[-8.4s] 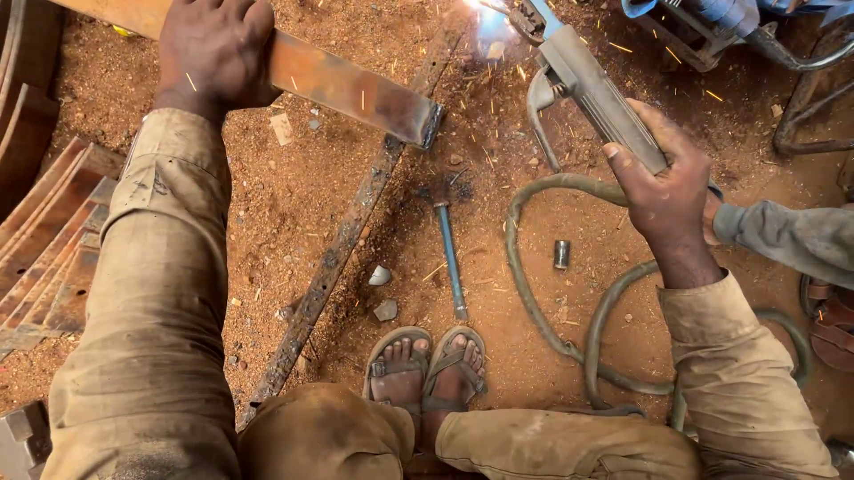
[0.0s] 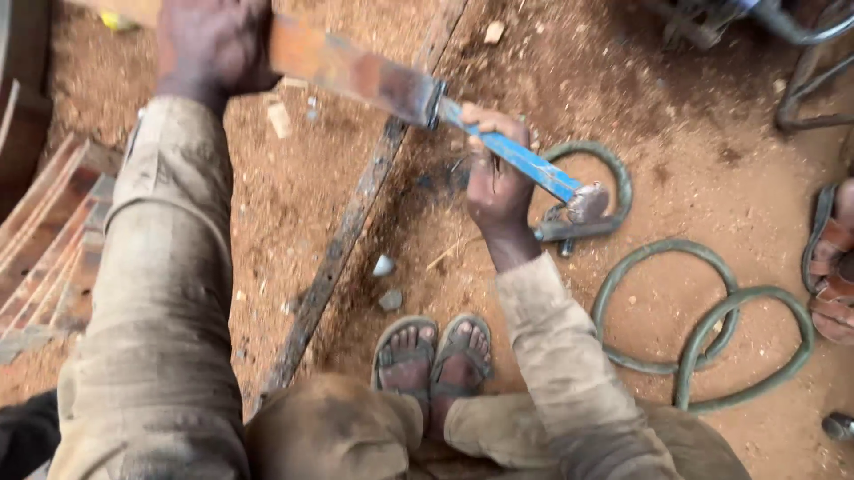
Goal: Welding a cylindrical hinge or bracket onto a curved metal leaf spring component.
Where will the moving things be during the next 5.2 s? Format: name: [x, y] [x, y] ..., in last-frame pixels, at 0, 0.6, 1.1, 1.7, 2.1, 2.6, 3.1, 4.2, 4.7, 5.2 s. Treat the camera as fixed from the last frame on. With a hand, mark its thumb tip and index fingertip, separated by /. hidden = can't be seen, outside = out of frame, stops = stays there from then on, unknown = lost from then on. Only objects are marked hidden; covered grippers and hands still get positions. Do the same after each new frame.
rusty curved leaf spring: [280, 47] [284, 68] [286, 65] [279, 64] [275, 62] [278, 51] [274, 63] [280, 69] [281, 66] [282, 62]
blue steel chisel: [523, 160] [525, 172] [536, 197] [537, 196] [515, 177] [535, 210] [527, 175] [540, 168] [570, 167] [568, 165]
left hand: [261, 31]/[257, 14] [276, 73]/[261, 33] [272, 61]/[257, 41] [258, 48]/[245, 36] [258, 49]/[247, 29] [256, 41]/[243, 26] [261, 60]/[249, 28] [271, 56]/[251, 47] [279, 67]/[254, 37] [278, 78]/[263, 18]
right hand: [475, 135]/[483, 127] [487, 152]/[491, 147] [497, 167]/[507, 161] [491, 155]/[498, 150] [472, 151]/[479, 148] [490, 169]/[505, 164] [473, 145]/[483, 141] [503, 142]/[500, 143] [534, 139]/[537, 141] [514, 122]/[512, 121]

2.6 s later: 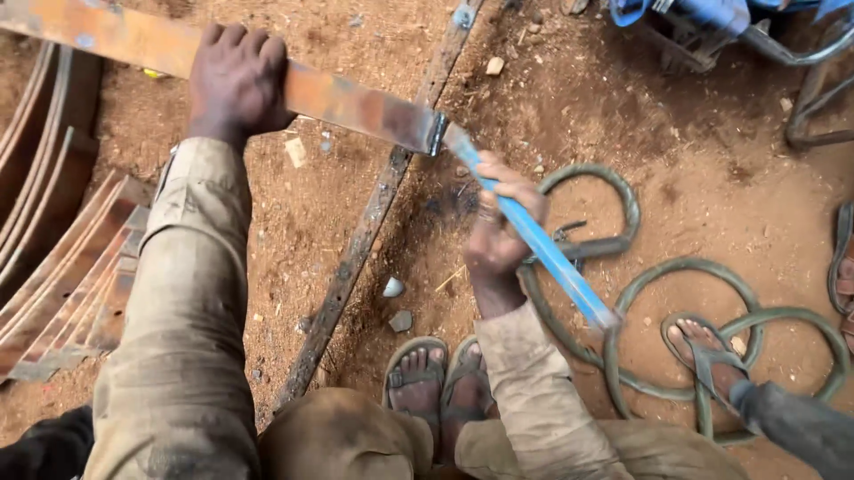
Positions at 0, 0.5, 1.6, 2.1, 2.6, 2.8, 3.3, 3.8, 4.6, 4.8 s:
rusty curved leaf spring: [295, 88] [290, 99] [296, 104] [297, 101] [298, 97] [302, 104] [304, 95] [293, 95] [293, 100] [288, 94]
blue steel chisel: [531, 229] [524, 197] [537, 189] [566, 188] [565, 186] [547, 171] [553, 168] [529, 195] [506, 204] [493, 235]
left hand: [275, 80]/[263, 68] [279, 97]/[269, 69] [288, 93]/[270, 86] [296, 102]/[273, 77] [294, 112]/[281, 60] [296, 123]/[283, 71] [283, 90]/[273, 79] [293, 93]/[268, 72] [280, 97]/[262, 81] [276, 82]/[257, 75]
right hand: [486, 191]/[500, 186] [472, 169]/[481, 165] [501, 166]/[498, 167] [529, 162]/[532, 164] [510, 147]/[509, 146] [510, 145]/[512, 146] [515, 150]/[522, 147] [494, 172]/[493, 169] [491, 173]/[477, 164] [479, 205]/[465, 197]

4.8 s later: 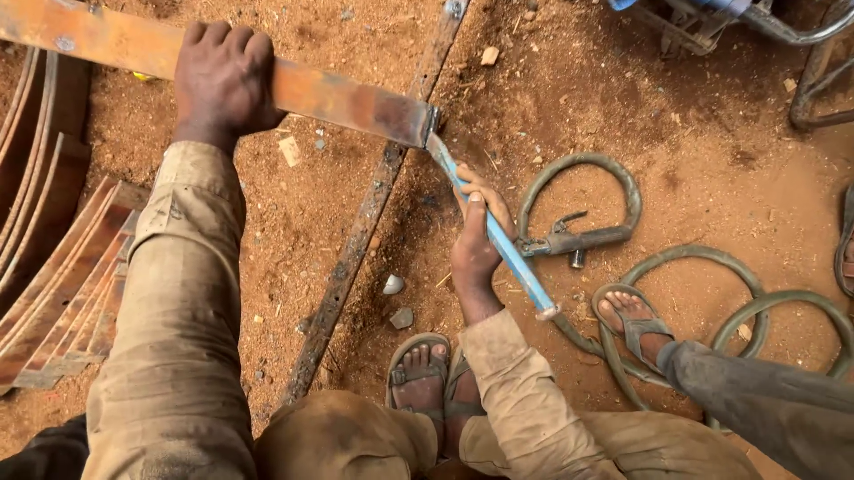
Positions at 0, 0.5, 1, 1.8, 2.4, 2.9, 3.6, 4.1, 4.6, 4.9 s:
rusty curved leaf spring: [282, 87] [289, 87] [281, 90] [276, 178] [291, 103] [297, 106] [303, 99] [302, 100] [304, 107] [307, 110]
blue steel chisel: [491, 227] [527, 191] [527, 204] [567, 208] [555, 200] [566, 208] [534, 206] [541, 219] [539, 215] [537, 209]
left hand: [270, 74]/[249, 69] [283, 79]/[258, 70] [268, 82]/[249, 71] [267, 165]/[261, 173] [260, 95]/[264, 78] [291, 100]/[276, 78] [286, 93]/[276, 76] [294, 98]/[279, 75] [289, 103]/[287, 80] [290, 106]/[288, 82]
right hand: [477, 196]/[462, 189] [504, 159]/[489, 158] [522, 165]/[497, 159] [552, 165]/[531, 168] [532, 163]/[515, 168] [536, 162]/[513, 168] [530, 173]/[508, 177] [513, 170]/[499, 174] [505, 164]/[494, 162] [505, 160]/[496, 159]

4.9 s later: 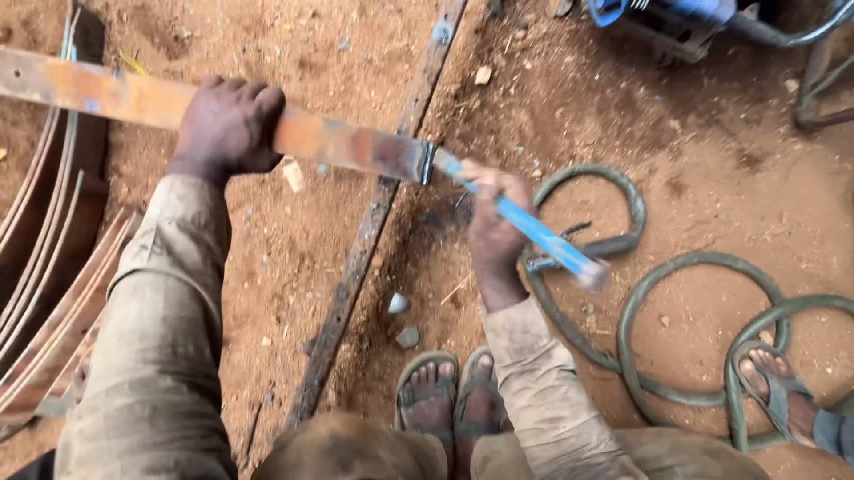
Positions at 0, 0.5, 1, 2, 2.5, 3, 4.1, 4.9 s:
rusty curved leaf spring: [288, 132] [295, 129] [303, 134] [303, 139] [308, 138] [308, 129] [301, 138] [300, 138]
blue steel chisel: [518, 216] [513, 212] [535, 212] [549, 205] [529, 194] [533, 191] [563, 184] [537, 187]
left hand: [271, 130]/[267, 106] [282, 128]/[275, 107] [288, 126]/[282, 110] [290, 139]/[287, 109] [285, 142]/[290, 111] [290, 126]/[285, 108] [282, 138]/[284, 111] [279, 135]/[283, 109]
right hand: [482, 169]/[473, 169] [497, 174]/[482, 183] [511, 175]/[500, 182] [523, 174]/[507, 183] [510, 161]/[499, 167] [536, 165]/[518, 167] [542, 154]/[528, 159] [514, 155]/[504, 160]

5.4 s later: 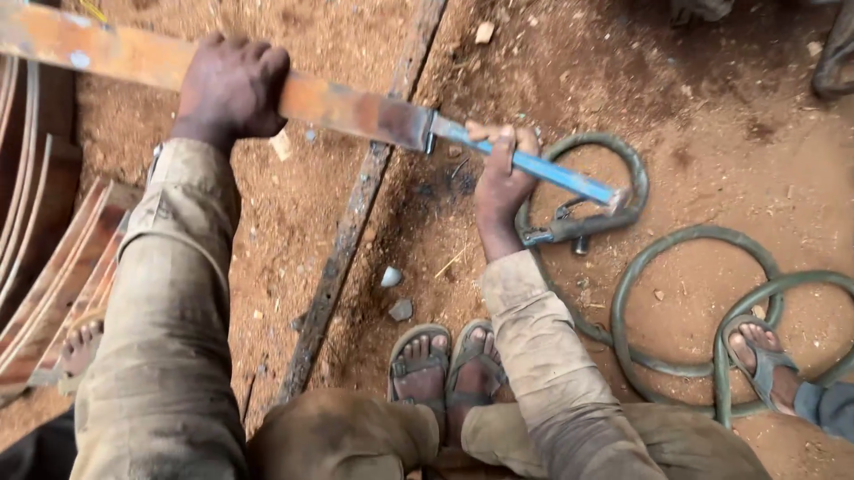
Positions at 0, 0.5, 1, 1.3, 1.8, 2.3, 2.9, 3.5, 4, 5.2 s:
rusty curved leaf spring: [294, 97] [288, 102] [292, 105] [293, 103] [292, 103] [282, 114] [284, 125] [287, 110] [290, 111] [283, 120]
blue steel chisel: [530, 163] [551, 163] [543, 152] [547, 151] [528, 144] [563, 131] [493, 116] [569, 134] [529, 122] [547, 108]
left hand: [270, 95]/[269, 71] [262, 102]/[265, 76] [267, 99]/[267, 83] [261, 94]/[262, 86] [271, 101]/[269, 79] [263, 104]/[253, 96] [259, 120]/[257, 109] [261, 104]/[261, 89] [264, 104]/[261, 99] [265, 121]/[258, 98]
right hand: [512, 131]/[493, 138] [520, 129]/[506, 142] [513, 125]/[503, 128] [514, 123]/[502, 132] [500, 122]/[494, 141] [518, 102]/[508, 122] [460, 105]/[464, 132] [512, 94]/[509, 119] [497, 97]/[499, 122] [504, 79]/[499, 111]

